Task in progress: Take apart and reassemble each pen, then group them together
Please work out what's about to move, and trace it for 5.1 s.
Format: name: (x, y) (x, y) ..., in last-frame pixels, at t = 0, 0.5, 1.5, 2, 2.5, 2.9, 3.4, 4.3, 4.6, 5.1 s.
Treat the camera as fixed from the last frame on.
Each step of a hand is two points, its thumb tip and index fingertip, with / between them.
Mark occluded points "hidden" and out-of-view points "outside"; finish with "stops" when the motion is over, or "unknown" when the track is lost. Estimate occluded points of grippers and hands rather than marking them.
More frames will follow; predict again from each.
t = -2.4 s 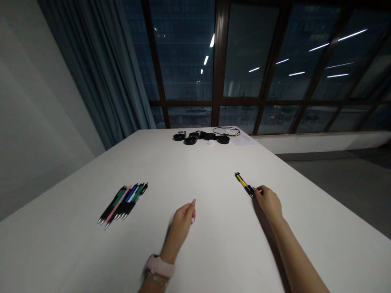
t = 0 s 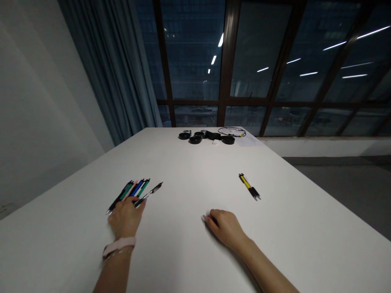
black and clear pen: (148, 195) (171, 193) (205, 207) (204, 208) (204, 208) (204, 207) (203, 206) (196, 197) stops
left hand: (143, 199)/(136, 201) (166, 196)/(163, 199) (202, 208)/(199, 216) (190, 204)/(187, 216) (188, 205)/(185, 218) (189, 206)/(187, 216) (190, 206)/(188, 217) (203, 202)/(207, 205) (203, 200)/(206, 201) (202, 199)/(202, 203)
right hand: (207, 216)/(211, 225) (207, 216)/(210, 225) (211, 216)/(212, 223) (218, 210)/(218, 219) (217, 210)/(217, 218) (199, 221)/(207, 224) (202, 219)/(205, 224) (209, 200)/(211, 221) (210, 199)/(215, 218) (209, 201)/(210, 220)

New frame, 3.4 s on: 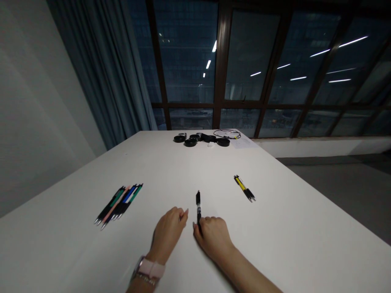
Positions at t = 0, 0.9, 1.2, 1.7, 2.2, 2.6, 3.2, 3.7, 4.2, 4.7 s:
black and clear pen: (199, 211) (191, 202) (191, 201) (189, 201) stops
left hand: (185, 211)/(183, 223) (198, 206)/(202, 210) (198, 205)/(201, 205) (197, 203)/(197, 208) (195, 203)/(194, 209) stops
right hand: (197, 225)/(201, 229) (203, 205)/(206, 226) (205, 203)/(210, 223) (204, 205)/(205, 225) (200, 215)/(205, 219) (200, 212)/(201, 203) (205, 204)/(201, 206) (204, 205)/(199, 205) (205, 203)/(199, 207) (204, 204)/(202, 203)

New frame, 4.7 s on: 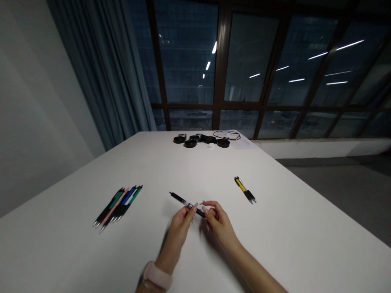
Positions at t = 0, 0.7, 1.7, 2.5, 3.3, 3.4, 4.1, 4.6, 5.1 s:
black and clear pen: (188, 205) (189, 204) (189, 203) (187, 204) (187, 205) (188, 206) (181, 203) (178, 205) (184, 205)
silver pen tip cone: hidden hidden hidden hidden hidden hidden (204, 208) (201, 215) hidden
left hand: (197, 206)/(196, 213) (196, 205)/(193, 214) (196, 205)/(200, 202) (195, 205)/(193, 213) (198, 207)/(201, 203) (199, 207)/(201, 204) (189, 202)/(192, 204) (186, 201)/(186, 206) (193, 204)/(193, 208)
right hand: (205, 207)/(203, 206) (205, 207)/(202, 226) (208, 204)/(205, 225) (206, 207)/(204, 227) (211, 200)/(209, 224) (210, 201)/(207, 223) (206, 206)/(205, 214) (201, 212)/(200, 219) (201, 216)/(201, 221)

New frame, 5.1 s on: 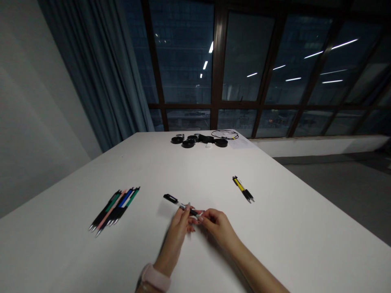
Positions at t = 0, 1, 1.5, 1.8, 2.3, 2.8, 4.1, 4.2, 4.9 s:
black and clear pen: (182, 206) (158, 203) (190, 210) (193, 213) (194, 210) (194, 210) (191, 209) (192, 209) (195, 209)
thin ink refill: hidden (199, 203) (210, 200) (210, 202) (208, 201) (202, 207) (198, 207) (199, 207) (202, 210)
left hand: (191, 205)/(191, 209) (167, 199)/(171, 202) (198, 210)/(196, 213) (198, 216)/(196, 215) (198, 215)/(195, 209) (198, 213)/(194, 208) (192, 212)/(190, 205) (192, 212)/(190, 205) (196, 211)/(194, 205)
right hand: (200, 216)/(200, 222) (209, 205)/(209, 212) (220, 204)/(216, 206) (219, 206)/(216, 208) (217, 208)/(214, 210) (213, 212)/(209, 212) (201, 217)/(196, 212) (201, 218)/(196, 213) (210, 210)/(208, 211)

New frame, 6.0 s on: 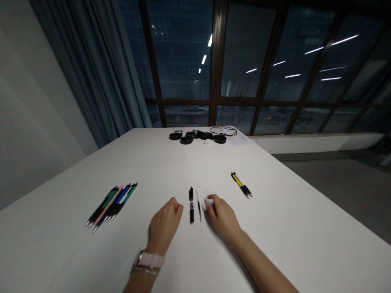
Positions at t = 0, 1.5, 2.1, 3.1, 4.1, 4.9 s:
black and clear pen: (191, 205) (191, 205) (191, 204) (184, 205) (179, 199) (164, 194)
thin ink refill: (199, 206) (199, 206) (196, 201) (198, 205) (191, 209) (186, 215)
left hand: (176, 206)/(177, 213) (184, 204)/(181, 208) (189, 207)/(188, 198) (188, 207)/(187, 204) (179, 199)/(183, 197) (168, 191)/(167, 192)
right hand: (210, 205)/(208, 200) (214, 204)/(209, 194) (202, 213)/(196, 200) (198, 214)/(192, 203) (197, 221)/(190, 205) (194, 230)/(187, 211)

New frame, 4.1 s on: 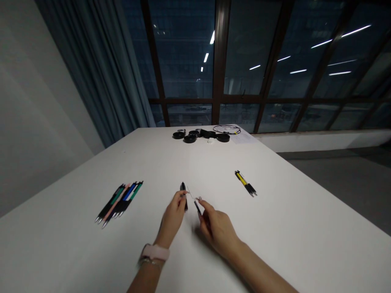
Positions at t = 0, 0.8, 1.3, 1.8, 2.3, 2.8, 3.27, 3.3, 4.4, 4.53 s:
black and clear pen: (184, 196) (169, 191) (169, 192) (171, 192) (189, 197) (191, 201) (190, 200) (190, 200) (183, 198) (182, 198)
thin ink refill: (197, 206) (192, 212) (189, 214) (194, 205) hidden hidden hidden hidden hidden hidden
left hand: (184, 197)/(187, 194) (173, 189)/(172, 190) (172, 190)/(171, 189) (177, 191)/(176, 185) (200, 199)/(196, 200) (197, 198)/(193, 200) (196, 197)/(192, 200) (195, 197)/(192, 200) (191, 196)/(187, 199) (191, 196)/(187, 198)
right hand: (203, 218)/(195, 202) (200, 226)/(192, 208) (198, 230)/(190, 210) (202, 209)/(203, 196) (204, 205)/(207, 198) (203, 215)/(203, 201) (205, 208)/(203, 199) (207, 206)/(204, 197) (207, 211)/(204, 207) (207, 211)/(204, 204)

